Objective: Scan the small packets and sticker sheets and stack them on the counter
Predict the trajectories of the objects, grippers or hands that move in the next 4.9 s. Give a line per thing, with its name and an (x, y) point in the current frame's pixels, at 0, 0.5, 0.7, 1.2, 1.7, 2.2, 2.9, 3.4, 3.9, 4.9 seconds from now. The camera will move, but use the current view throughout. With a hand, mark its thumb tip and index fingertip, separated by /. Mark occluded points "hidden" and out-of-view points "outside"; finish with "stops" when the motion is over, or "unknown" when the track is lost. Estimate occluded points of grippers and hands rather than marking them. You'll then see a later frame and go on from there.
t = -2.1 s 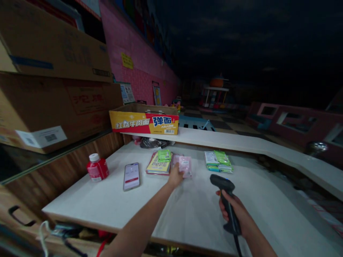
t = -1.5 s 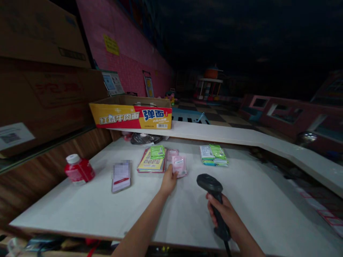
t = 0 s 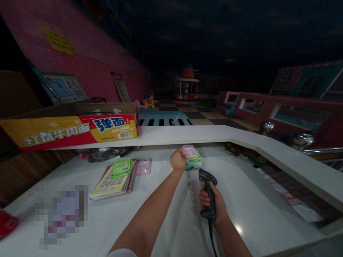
black barcode scanner: (208, 191) (210, 195) (209, 194) (207, 196) (184, 218) (192, 208) (210, 190) (210, 190) (209, 191) (210, 194)
small pink packet: (144, 166) (146, 169) (152, 175) (153, 178) (152, 178) (152, 178) (176, 154) (179, 153) stops
left hand: (184, 156)/(183, 154) (155, 178)/(150, 170) (153, 180)/(153, 179) (151, 184)/(149, 178) (146, 182)/(147, 181) (147, 183)/(148, 181) (173, 156)/(171, 156) (176, 157)/(177, 154) (175, 160)/(172, 155) (120, 169)/(117, 170)
right hand: (210, 182)/(205, 189) (210, 186)/(205, 190) (209, 187)/(206, 190) (206, 187)/(201, 191) (174, 211)/(177, 216) (186, 198)/(186, 203) (210, 182)/(206, 187) (210, 181)/(205, 186) (210, 182)/(205, 187) (210, 187)/(206, 190)

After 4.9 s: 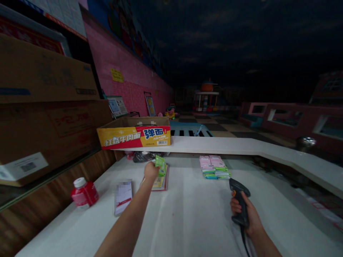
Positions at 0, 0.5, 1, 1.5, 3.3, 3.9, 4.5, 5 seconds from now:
black barcode scanner: (240, 199) (220, 212) (222, 206) (245, 200) (242, 198) (242, 199) (244, 203) (243, 202)
small green packet: (160, 165) (184, 179) (185, 178) (191, 174) (214, 159) stops
small green packet: hidden (160, 168) (160, 168) (160, 168) (160, 168) (160, 168) (162, 167) (166, 164)
left hand: (159, 167)/(157, 167) (182, 183)/(181, 185) (182, 184)/(182, 186) (191, 179)/(189, 180) (207, 163)/(204, 159) unknown
right hand: (239, 192)/(236, 195) (212, 201)/(212, 207) (216, 197)/(216, 204) (245, 193)/(239, 197) (243, 190)/(237, 194) (243, 190)/(237, 194) (242, 196)/(238, 197) (242, 195)/(238, 197)

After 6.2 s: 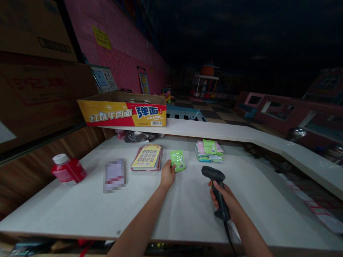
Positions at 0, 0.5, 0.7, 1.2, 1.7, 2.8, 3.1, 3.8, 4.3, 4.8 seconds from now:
black barcode scanner: (218, 188) (232, 181) (232, 181) (231, 181) (231, 181) (231, 185) (232, 186) (211, 197) (207, 208) (210, 204)
small green packet: (177, 161) (189, 153) (204, 147) (209, 144) (210, 143) (209, 146) stops
yellow sticker sheet: (146, 157) (146, 157) (146, 157) (146, 157) (146, 157) (147, 158) (141, 159) (171, 158) stops
left hand: (174, 166)/(174, 167) (188, 157)/(186, 158) (202, 150)/(200, 151) (207, 145)/(203, 141) (205, 148)/(204, 146) (140, 166)/(130, 162) (135, 168)/(127, 163) (168, 171)/(166, 166) stops
right hand: (213, 181)/(211, 185) (232, 175)/(228, 178) (232, 174)/(227, 177) (232, 173)/(226, 176) (231, 173)/(226, 176) (229, 180)/(227, 181) (230, 180)/(227, 180) (203, 189)/(204, 192) (199, 201)/(199, 205) (204, 196)/(202, 201)

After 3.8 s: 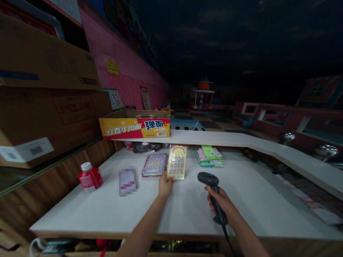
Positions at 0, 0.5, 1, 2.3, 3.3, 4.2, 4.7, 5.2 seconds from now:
black barcode scanner: (213, 193) (210, 201) (212, 198) (231, 185) stops
yellow sticker sheet: (177, 163) (177, 162) (177, 162) (193, 178) (193, 162) stops
left hand: (175, 175)/(173, 171) (173, 176)/(173, 172) (173, 176)/(174, 172) (191, 192)/(190, 185) (200, 174)/(195, 168) (162, 164)/(160, 160) (148, 171)/(141, 167) (153, 165)/(150, 164)
right hand: (206, 186)/(208, 190) (203, 195)/(204, 200) (207, 190)/(206, 197) (230, 177)/(227, 181) stops

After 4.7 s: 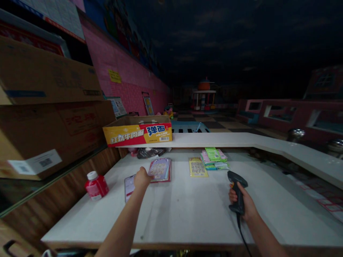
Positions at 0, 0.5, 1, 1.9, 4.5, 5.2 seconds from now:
black barcode scanner: (237, 190) (237, 189) (221, 199) (226, 190) (229, 188) (220, 206)
purple sticker sheet: (159, 169) (160, 167) (185, 167) (186, 167) (199, 166) (199, 166)
blue sticker sheet: hidden hidden (159, 170) (159, 170) (184, 167) (184, 167)
left hand: (152, 177)/(146, 173) (157, 170)/(155, 170) (180, 180)/(180, 177) (183, 180)/(181, 178) (180, 177)/(180, 176) (180, 178)/(181, 178)
right hand: (235, 183)/(233, 187) (235, 181)/(233, 185) (213, 189)/(212, 193) (221, 182)/(219, 188) (226, 179)/(223, 184) (211, 199)/(214, 205)

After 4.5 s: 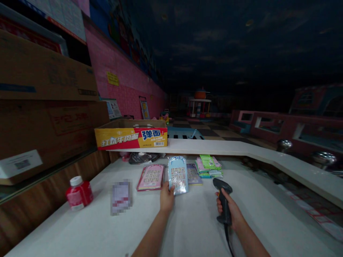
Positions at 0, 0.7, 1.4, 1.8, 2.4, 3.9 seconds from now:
black barcode scanner: (223, 198) (215, 218) (230, 198) stops
blue sticker sheet: (178, 175) (179, 175) (181, 177) (191, 174) (192, 172) (194, 173)
pink sticker sheet: (151, 177) (151, 177) (151, 177) (151, 177) (151, 177) (179, 172)
left hand: (174, 185)/(174, 185) (173, 187)/(174, 187) (175, 182)/(174, 179) (188, 180)/(182, 178) (190, 183)/(187, 176) (177, 184)/(176, 181)
right hand: (220, 189)/(218, 194) (205, 210)/(208, 216) (227, 189)/(226, 195) (227, 189)/(225, 193) (227, 189)/(225, 193) (227, 192)/(226, 196)

